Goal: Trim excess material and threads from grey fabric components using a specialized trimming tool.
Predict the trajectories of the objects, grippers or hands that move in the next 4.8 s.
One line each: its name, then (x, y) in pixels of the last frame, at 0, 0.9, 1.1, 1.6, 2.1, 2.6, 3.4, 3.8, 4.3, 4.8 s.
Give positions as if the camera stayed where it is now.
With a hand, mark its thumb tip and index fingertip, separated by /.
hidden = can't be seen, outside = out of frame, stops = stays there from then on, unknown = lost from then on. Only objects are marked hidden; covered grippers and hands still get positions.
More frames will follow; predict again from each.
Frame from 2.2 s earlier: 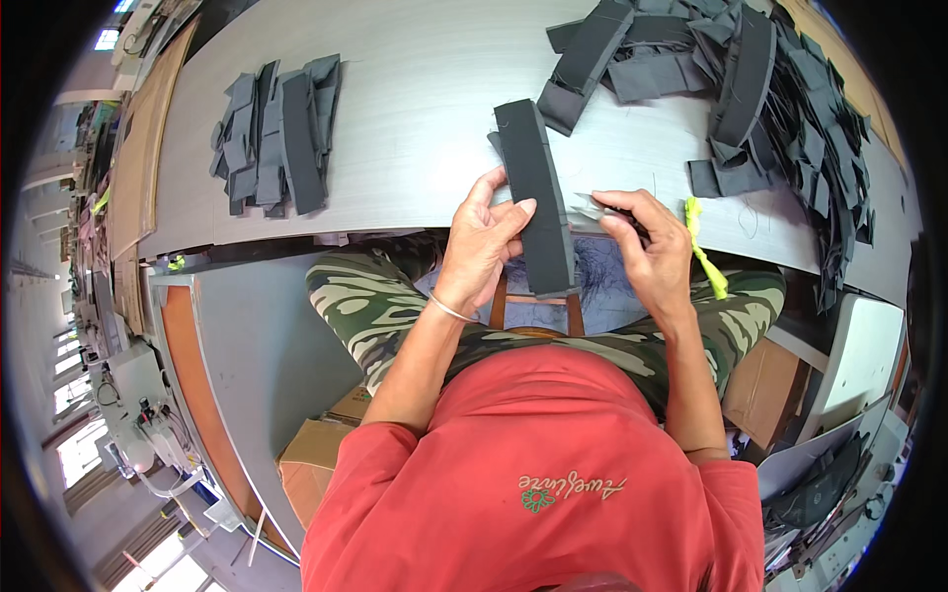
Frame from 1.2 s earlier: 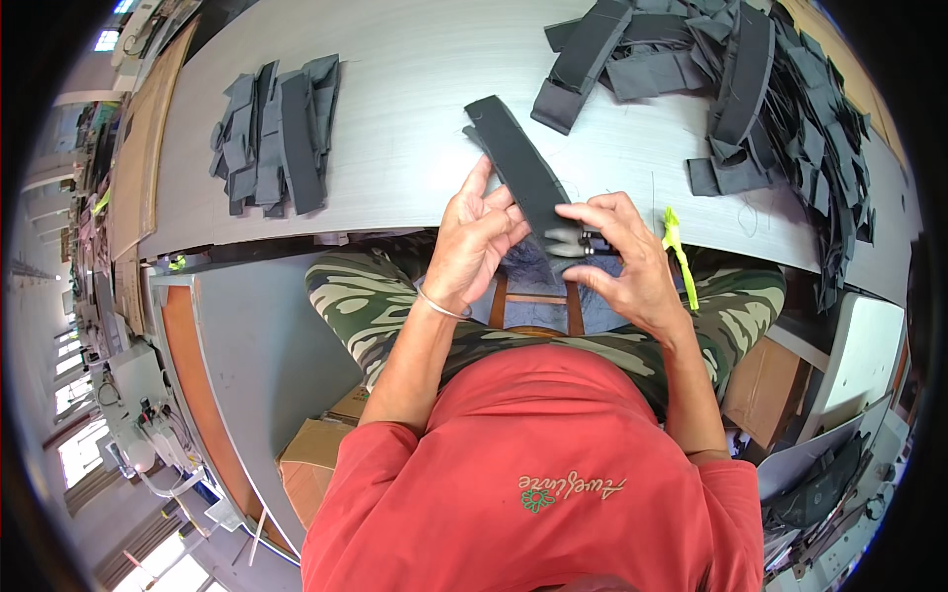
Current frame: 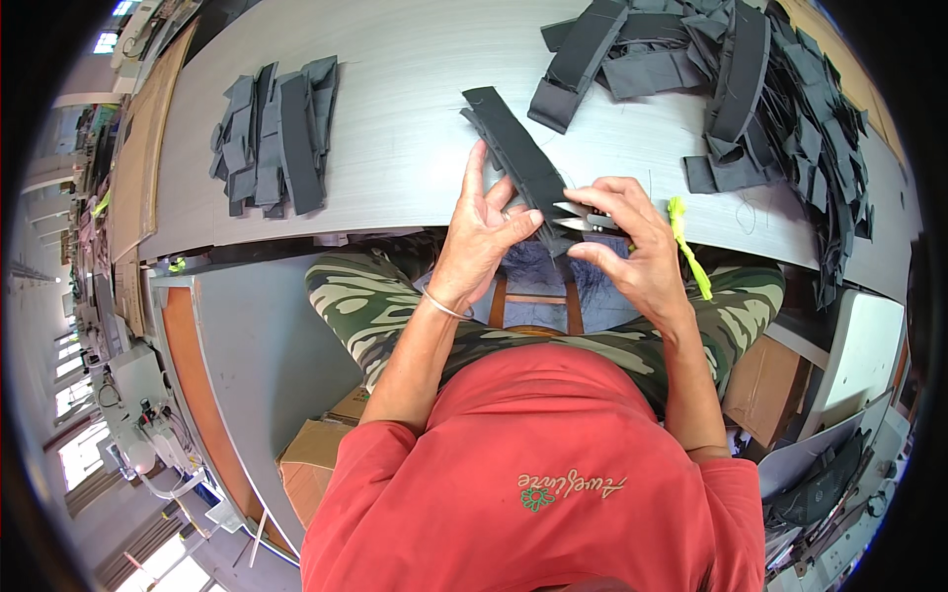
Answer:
grey sewn fabric strip: (520, 169) (527, 185) (533, 196) (520, 184) (505, 179) (506, 176) (545, 174) (583, 151) (540, 167) (560, 193)
thread snips with yellow ribbon: (594, 218) (589, 185) (580, 181) (577, 170) (599, 234) (557, 262) (611, 213) (656, 150) (617, 180) (703, 179)
left hand: (539, 217)/(478, 147) (537, 226)/(534, 187) (555, 228)/(542, 189) (540, 206)/(536, 170) (512, 187)/(508, 150) (518, 186)/(516, 151) (574, 230)/(522, 136) (532, 224)/(526, 188) (534, 237)/(542, 184) (533, 260)/(522, 209)
right hand: (575, 240)/(569, 201) (560, 191)/(560, 201) (548, 185)/(549, 189) (543, 182)/(545, 153) (589, 248)/(586, 222) (554, 271)/(548, 253) (595, 206)/(587, 186) (623, 147)/(621, 149) (577, 175)/(575, 179) (654, 173)/(640, 192)

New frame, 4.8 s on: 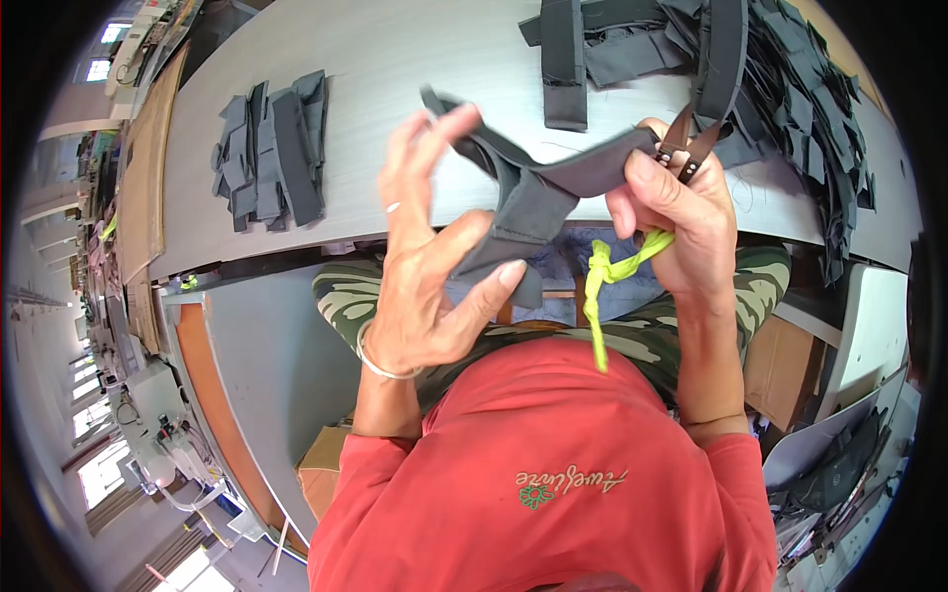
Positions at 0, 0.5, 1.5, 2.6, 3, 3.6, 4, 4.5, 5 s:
grey sewn fabric strip: (536, 185) (519, 181) (537, 191) (513, 138) (533, 150) (529, 153) (535, 157) stops
thread snips with yellow ribbon: (680, 155) (616, 191) (597, 195) (581, 187) (578, 186) (590, 208) (587, 207) (577, 205) (561, 201)
left hand: (517, 253)/(501, 204) (507, 205)/(504, 177) (526, 223)/(523, 196) (500, 208)/(504, 194) (511, 224)/(510, 211) (512, 230)/(512, 218) (517, 233)/(517, 222) (516, 230)/(520, 223) (523, 234)/(528, 230)
right hand: (628, 155)/(617, 175) (594, 193)/(596, 170) (593, 193)/(578, 163) (566, 201)/(553, 178) (546, 197)/(541, 190) (583, 220)/(578, 193) (580, 214)/(574, 194) (568, 216)/(564, 199) (553, 208)/(555, 193)

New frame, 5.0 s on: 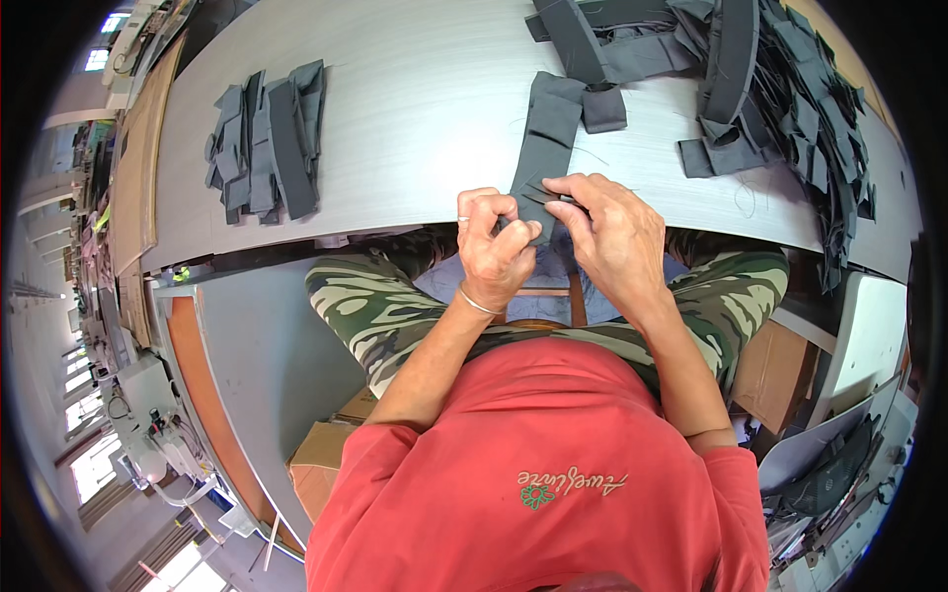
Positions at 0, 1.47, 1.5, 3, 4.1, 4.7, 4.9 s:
grey sewn fabric strip: (544, 155) (536, 164) (539, 165) (539, 148) (526, 152) (515, 163) (510, 167)
thread snips with yellow ribbon: (564, 200) (571, 278) (564, 285) (587, 151) (578, 266) (590, 247) (606, 214)
left hand: (524, 231)/(530, 228) (525, 191)/(514, 161) (528, 193)/(515, 161) (540, 164)/(530, 161) (530, 152)/(497, 134) (524, 172)/(521, 162) (516, 188)/(511, 160)
right hand: (555, 206)/(558, 191) (576, 251)/(568, 235) (578, 257)/(567, 242) (567, 161)/(551, 173) (579, 264)/(551, 223) (596, 258)/(581, 198) (589, 237)/(597, 183)

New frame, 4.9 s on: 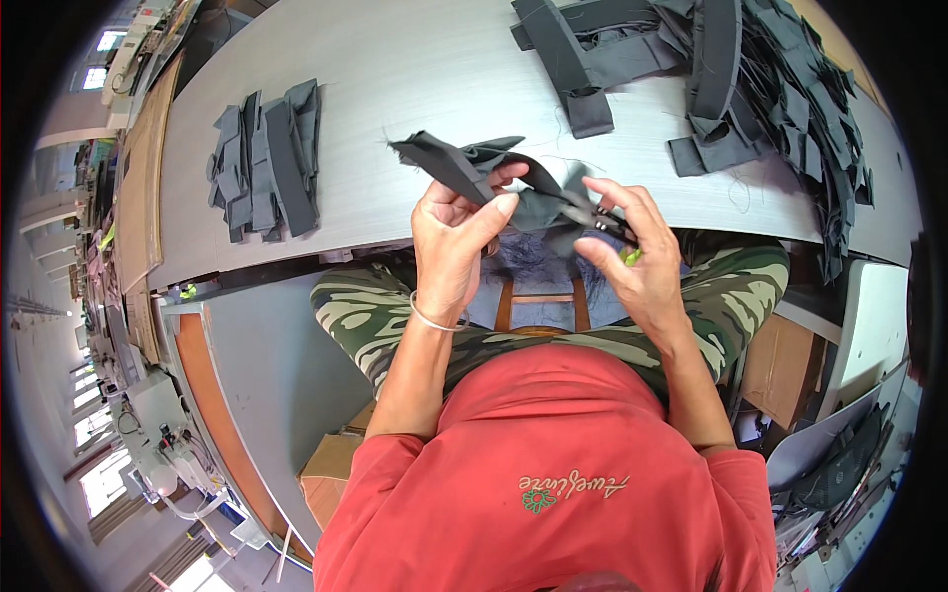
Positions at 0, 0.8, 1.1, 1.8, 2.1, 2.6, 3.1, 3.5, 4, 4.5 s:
grey sewn fabric strip: (501, 178) (498, 185) (492, 193) (487, 195) (501, 172) (536, 233) (547, 250) (535, 278) (531, 268) (527, 269)
thread snips with yellow ribbon: (598, 219) (589, 231) (582, 218) (558, 215) (574, 210) (582, 169) (594, 165) (597, 185) (573, 175) (592, 174)
left hand: (507, 198)/(502, 171) (532, 218)/(508, 175) (529, 226)/(506, 184) (526, 226)/(508, 184) (491, 181)/(455, 143) (529, 215)/(516, 164) (557, 237)/(539, 168) (558, 232)/(561, 191) (538, 221)/(541, 177) (532, 226)/(537, 180)
right hand: (582, 243)/(587, 189) (578, 232)/(578, 217) (569, 227)/(570, 203) (552, 213)/(548, 201) (567, 210)/(557, 203) (585, 178)/(576, 153) (570, 176)/(570, 160) (582, 195)/(569, 179) (567, 187)/(563, 155) (590, 181)/(586, 164)

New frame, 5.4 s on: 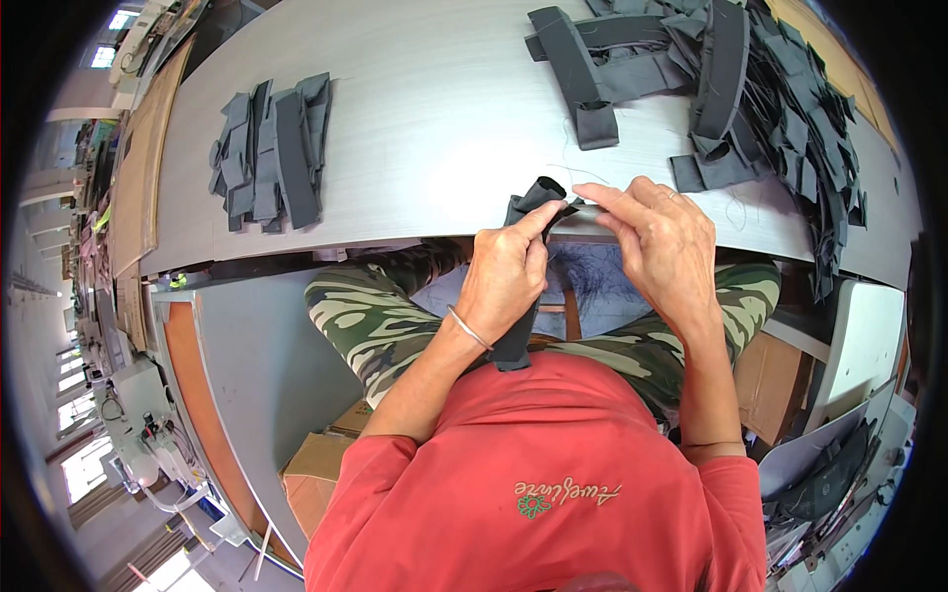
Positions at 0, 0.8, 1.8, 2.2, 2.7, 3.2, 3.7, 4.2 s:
grey sewn fabric strip: (530, 266) (521, 252) (529, 235) (532, 225) (538, 229) (510, 225) (520, 231) (519, 233)
thread snips with yellow ribbon: (598, 210) (582, 255) (575, 256) (570, 232) (570, 237) (590, 234) (585, 237) (603, 221)
left hand: (537, 238)/(557, 207) (528, 208)/(539, 197) (536, 222)/(530, 176) (538, 245)/(538, 174) (538, 260)/(549, 190) (532, 231)/(520, 186) (542, 250)/(538, 195) (541, 249)/(534, 194)
right hand: (609, 214)/(593, 188) (585, 266)/(555, 252) (574, 268)/(562, 245) (573, 239)/(564, 221) (568, 239)/(558, 223) (583, 244)/(574, 224) (578, 244)/(569, 225) (580, 236)/(579, 196)

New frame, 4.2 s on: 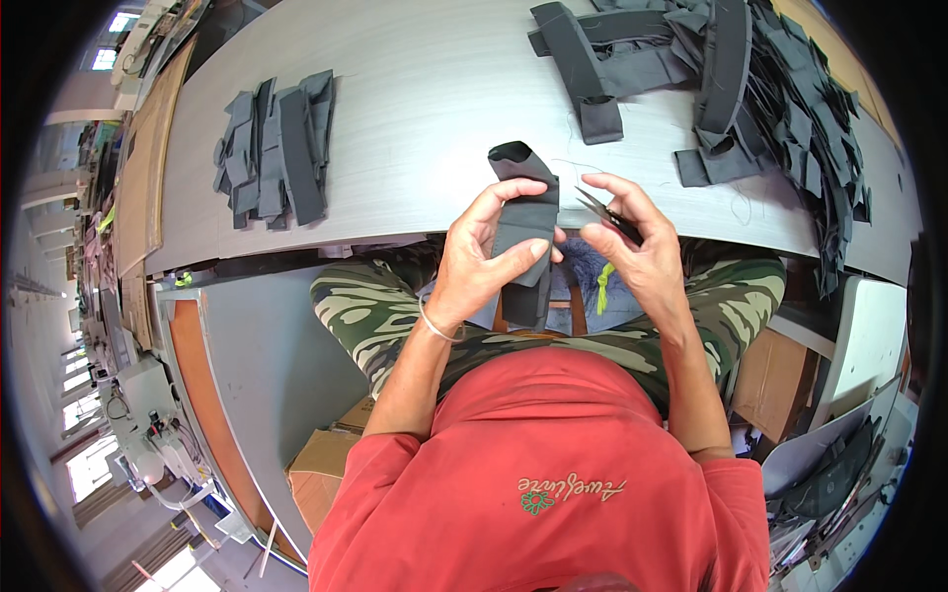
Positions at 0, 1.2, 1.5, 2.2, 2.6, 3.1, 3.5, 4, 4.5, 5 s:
grey sewn fabric strip: (524, 228) (534, 247) (532, 249) (532, 253) (533, 260) (498, 174) (512, 179) (528, 182) (501, 150) (577, 150)
thread snips with yellow ribbon: (609, 216) (578, 238) (598, 201) (590, 223) (574, 217) (594, 214) (572, 233) (581, 213) (588, 221) (580, 211)
left hand: (546, 244)/(540, 189) (517, 204)/(537, 201) (528, 209)/(534, 220) (524, 212)/(529, 241) (526, 220)/(536, 241) (517, 230)/(507, 214) (534, 228)/(519, 216) (542, 228)/(510, 174) (499, 196)/(473, 163) (540, 198)/(528, 182)
right hand: (586, 231)/(585, 191) (567, 252)/(549, 222) (587, 221)/(579, 182) (593, 222)/(576, 208) (581, 219)/(564, 205) (589, 228)/(575, 197) (569, 242)/(561, 222) (569, 229)/(566, 214) (556, 235)/(549, 198) (565, 215)/(561, 187)

